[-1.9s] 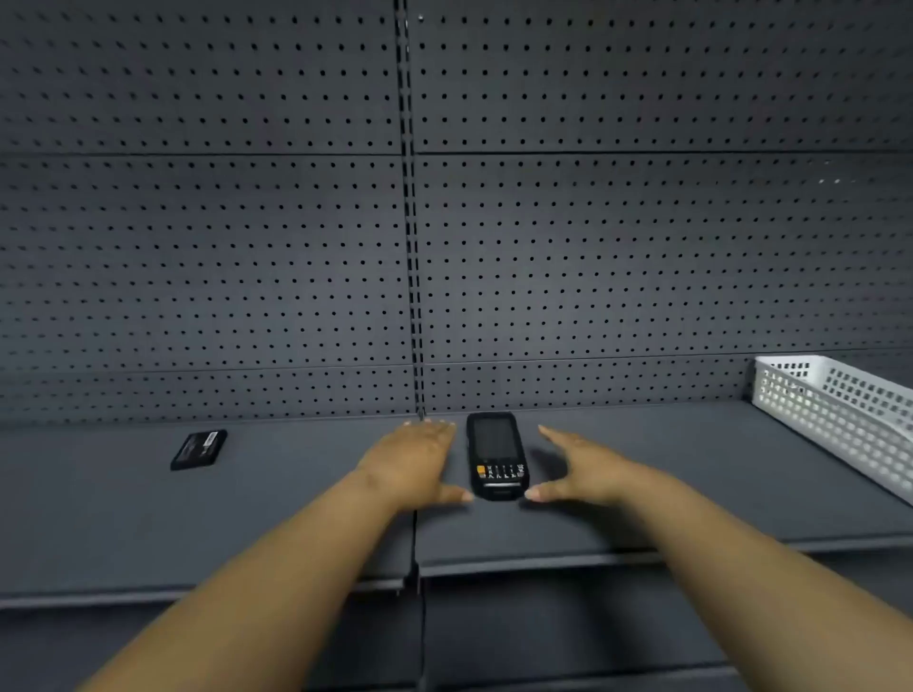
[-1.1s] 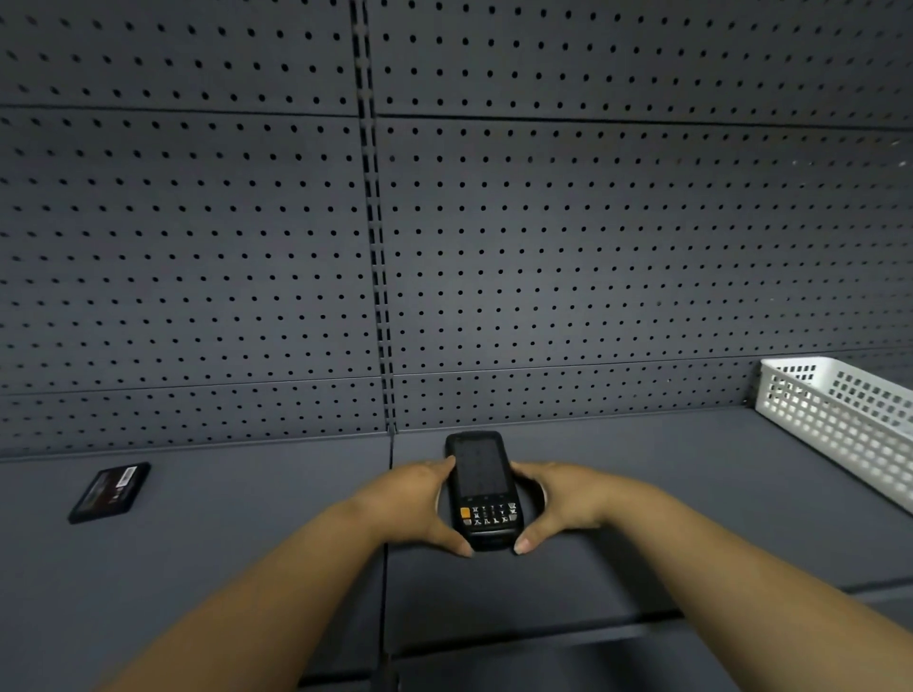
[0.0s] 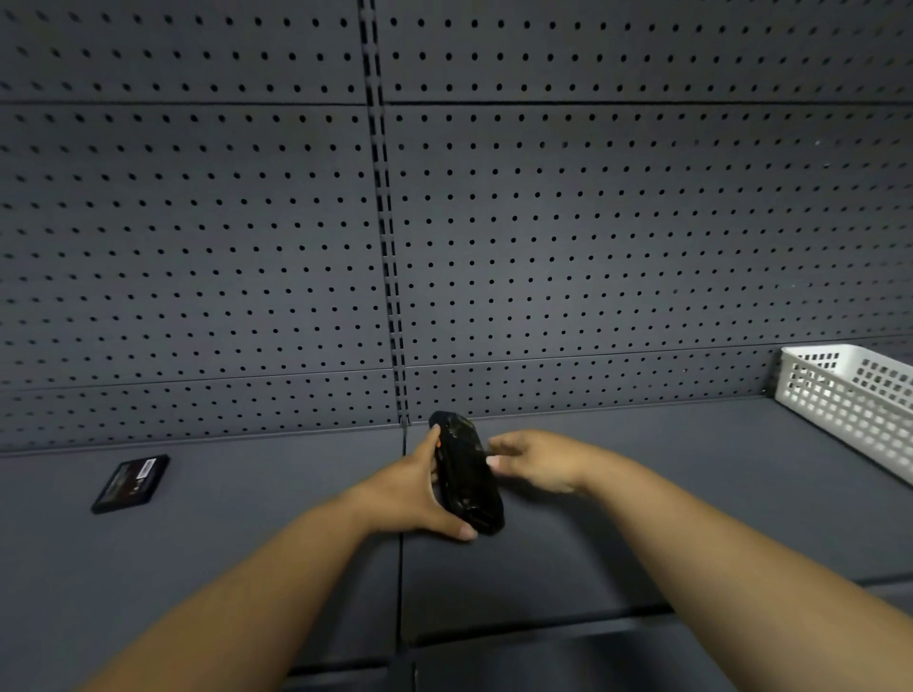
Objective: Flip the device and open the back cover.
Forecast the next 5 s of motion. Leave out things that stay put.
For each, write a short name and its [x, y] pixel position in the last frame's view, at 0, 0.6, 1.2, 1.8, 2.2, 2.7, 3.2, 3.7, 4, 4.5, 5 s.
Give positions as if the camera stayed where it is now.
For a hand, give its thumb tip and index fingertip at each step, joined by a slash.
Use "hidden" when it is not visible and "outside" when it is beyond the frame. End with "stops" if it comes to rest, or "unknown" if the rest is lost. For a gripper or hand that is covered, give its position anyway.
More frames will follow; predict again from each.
black handheld device: [466, 472] [488, 478] [503, 479] stops
black back cover: [472, 478] [492, 484] [505, 483] stops
left hand: [477, 543]/[444, 420] [503, 550]/[464, 435] [510, 546]/[474, 441] [512, 546]/[475, 442] [513, 545]/[474, 441] [511, 545]/[473, 442] [513, 525]/[477, 447] [475, 445]/[470, 429] [463, 439]/[466, 434] [464, 440]/[459, 444] [494, 485]/[474, 429]
right hand: [488, 466]/[483, 449] [520, 515]/[503, 459] [538, 534]/[514, 453] [521, 440]/[516, 438] [522, 439]/[524, 442] [531, 432]/[534, 443] [508, 475]/[513, 433] [522, 524]/[515, 440] [520, 525]/[513, 438] [521, 528]/[513, 437] [506, 481]/[507, 435]

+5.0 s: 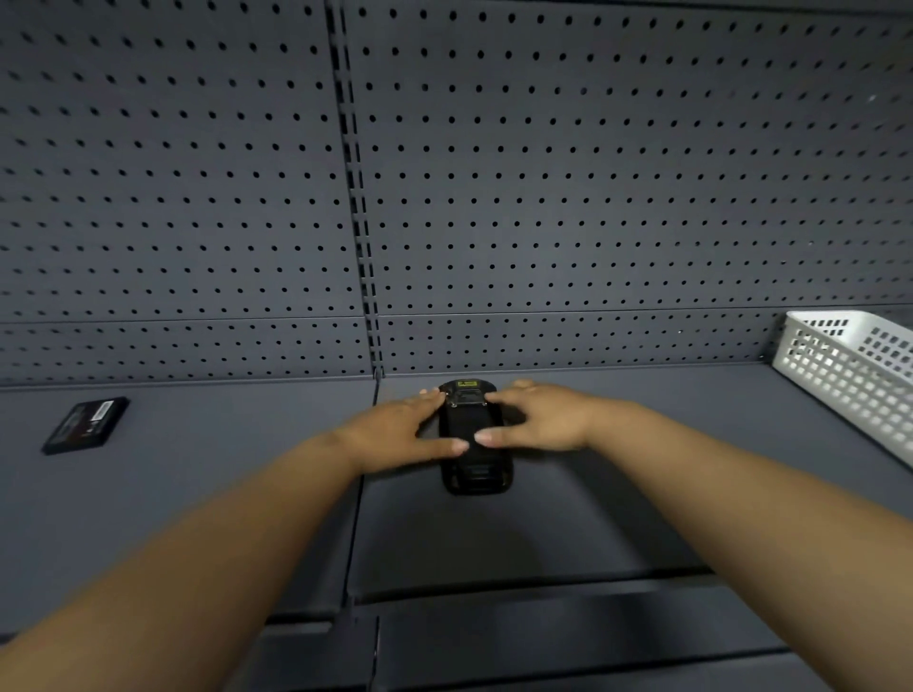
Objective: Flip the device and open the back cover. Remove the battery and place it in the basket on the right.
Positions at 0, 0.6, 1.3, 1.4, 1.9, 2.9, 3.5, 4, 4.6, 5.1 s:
black back cover: [474, 437] [476, 437] [577, 431] [590, 438] [594, 445] hidden [601, 446] stops
black labeled battery: hidden hidden [475, 436] [475, 436] [475, 436] [469, 427] [476, 418] [473, 399] [630, 369] [733, 385]
left hand: [462, 443]/[448, 384] [467, 496]/[450, 385] [468, 495]/[448, 389] [467, 496]/[449, 390] [469, 494]/[448, 394] [469, 494]/[453, 404] [470, 495]/[459, 411] [458, 475]/[453, 413] [554, 379]/[522, 371] [655, 403]/[610, 394]
right hand: [473, 439]/[481, 391] [454, 410]/[468, 400] [566, 394]/[555, 396] [580, 404]/[572, 403] [582, 404]/[579, 401] [472, 434]/[481, 418] [446, 419]/[480, 405] [470, 384]/[508, 397] [616, 356]/[653, 372] [707, 375]/[747, 390]

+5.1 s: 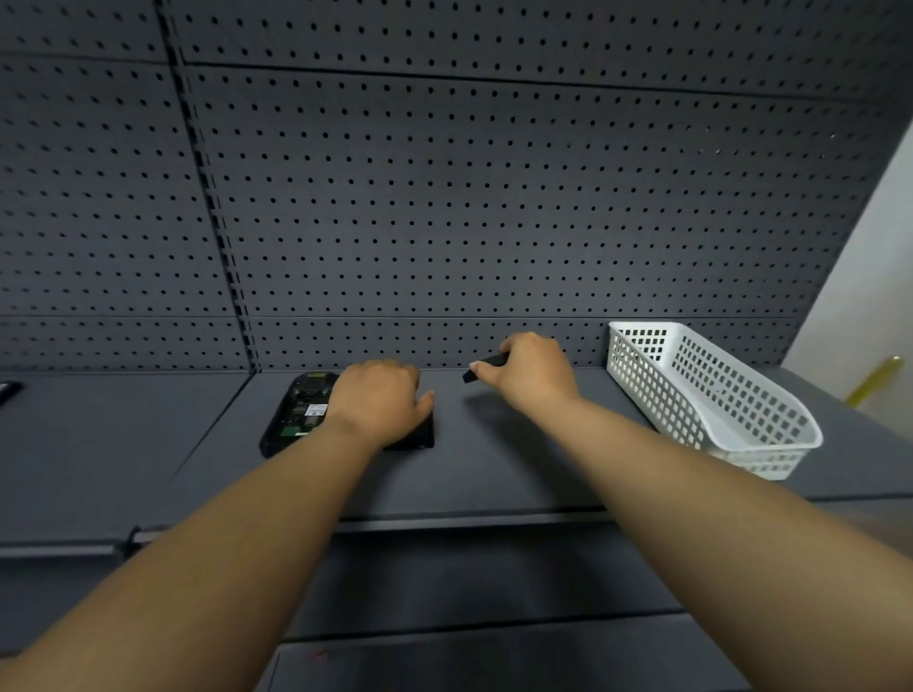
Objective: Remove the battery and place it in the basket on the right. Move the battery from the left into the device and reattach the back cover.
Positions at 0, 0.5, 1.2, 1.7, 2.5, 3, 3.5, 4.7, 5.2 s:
black labeled battery: [488, 367] [483, 366] [577, 349] [704, 341] [727, 407] [731, 424] [725, 432] hidden hidden
left hand: [431, 383]/[408, 378] [423, 382]/[405, 368] [511, 367]/[483, 360] [595, 369]/[561, 363] [615, 385]/[580, 374] [608, 384]/[574, 375] [598, 391]/[563, 370] [317, 402]/[301, 383] [306, 394]/[288, 379]
right hand: [475, 360]/[505, 372] [469, 360]/[499, 374] [561, 339]/[584, 339] [688, 332]/[694, 330] [697, 401]/[745, 406] [706, 407]/[732, 403] [662, 381]/[665, 348] [378, 412]/[404, 373] [372, 407]/[393, 366]

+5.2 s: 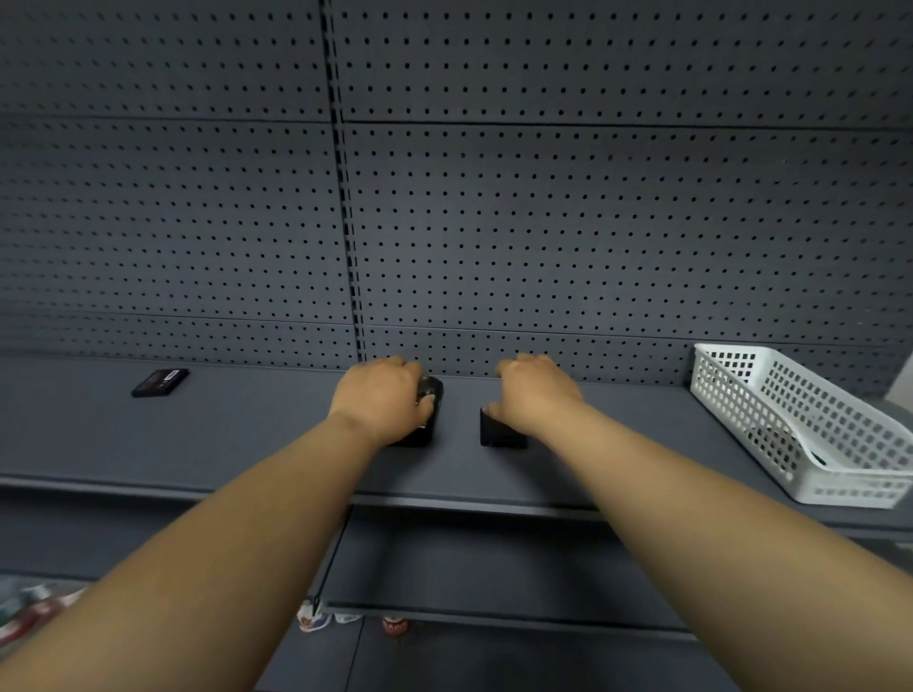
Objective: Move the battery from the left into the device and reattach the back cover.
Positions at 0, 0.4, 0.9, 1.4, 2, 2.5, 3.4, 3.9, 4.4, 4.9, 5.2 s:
black labeled battery: [160, 382] [160, 382] [160, 382] [160, 382] [160, 382] [158, 381] [156, 380] [154, 370] [198, 351] [279, 354] [307, 364]
left hand: [431, 389]/[413, 376] [373, 390]/[361, 370] [244, 376]/[243, 359] [210, 386]/[213, 366] [192, 384]/[191, 367] [129, 372]/[130, 363] [76, 378]/[83, 369] [78, 373]/[87, 364] [142, 361]/[151, 351] [229, 369]/[230, 357] [254, 376]/[251, 369]
right hand: [484, 404]/[499, 371] [427, 397]/[445, 366] [292, 384]/[320, 358] [255, 389]/[285, 364] [259, 391]/[287, 362] [187, 378]/[220, 357] [117, 390]/[169, 379] [129, 376]/[161, 375] [169, 357]/[204, 360] [254, 363]/[290, 361] [283, 375]/[318, 372]

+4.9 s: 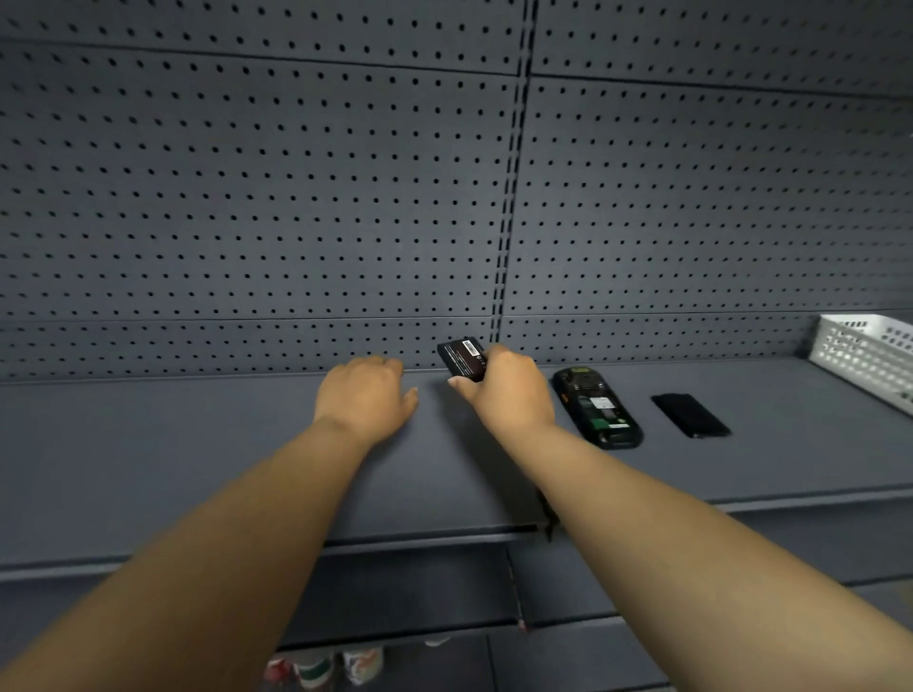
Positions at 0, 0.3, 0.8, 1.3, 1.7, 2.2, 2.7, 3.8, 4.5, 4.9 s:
black labeled battery: [465, 360] [514, 371] [531, 369] [550, 370] [611, 357] [659, 356] [654, 377] [610, 403] [598, 404] [596, 405]
left hand: [414, 383]/[393, 368] [461, 390]/[435, 381] [476, 384]/[450, 371] [496, 373]/[469, 369] [571, 347]/[550, 379] [648, 356]/[651, 372] [642, 382]/[651, 376] [600, 402]/[602, 409] [596, 420]/[579, 404] [586, 422]/[577, 404]
right hand: [454, 374]/[484, 367] [503, 387]/[528, 378] [518, 385]/[546, 376] [538, 384]/[565, 372] [605, 372]/[623, 357] [654, 384]/[664, 347] [652, 398]/[669, 379] [614, 399]/[627, 401] [615, 418]/[608, 396] [616, 419]/[608, 401]

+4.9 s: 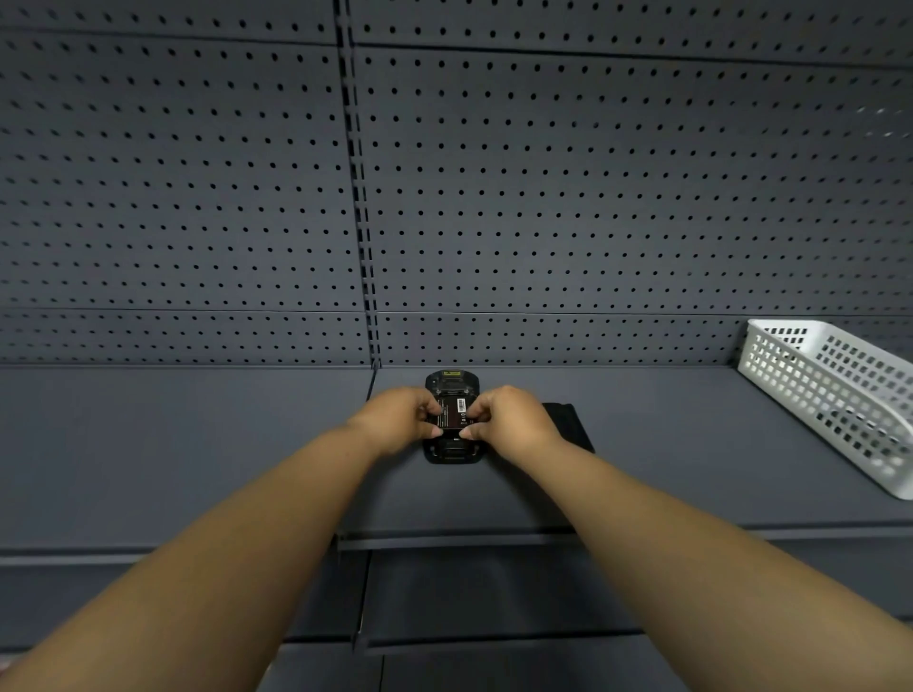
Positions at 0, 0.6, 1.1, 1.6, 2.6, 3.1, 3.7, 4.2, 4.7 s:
black back cover: [569, 425] [569, 425] [569, 425] [569, 425] [526, 408] [454, 395] [456, 407] [455, 416] [455, 421]
left hand: [434, 432]/[437, 412] [429, 435]/[438, 420] [433, 434]/[435, 430] [445, 417]/[420, 440] [436, 408]/[432, 401] [439, 434]/[426, 371] [437, 458]/[442, 385] [439, 457]/[453, 395] [436, 459]/[451, 410]
right hand: [463, 431]/[467, 410] [468, 433]/[472, 423] [467, 434]/[470, 435] [485, 409]/[494, 430] [532, 382]/[531, 375] [462, 365]/[458, 361] [464, 388]/[460, 375] [461, 400]/[461, 386] [460, 405]/[464, 380]

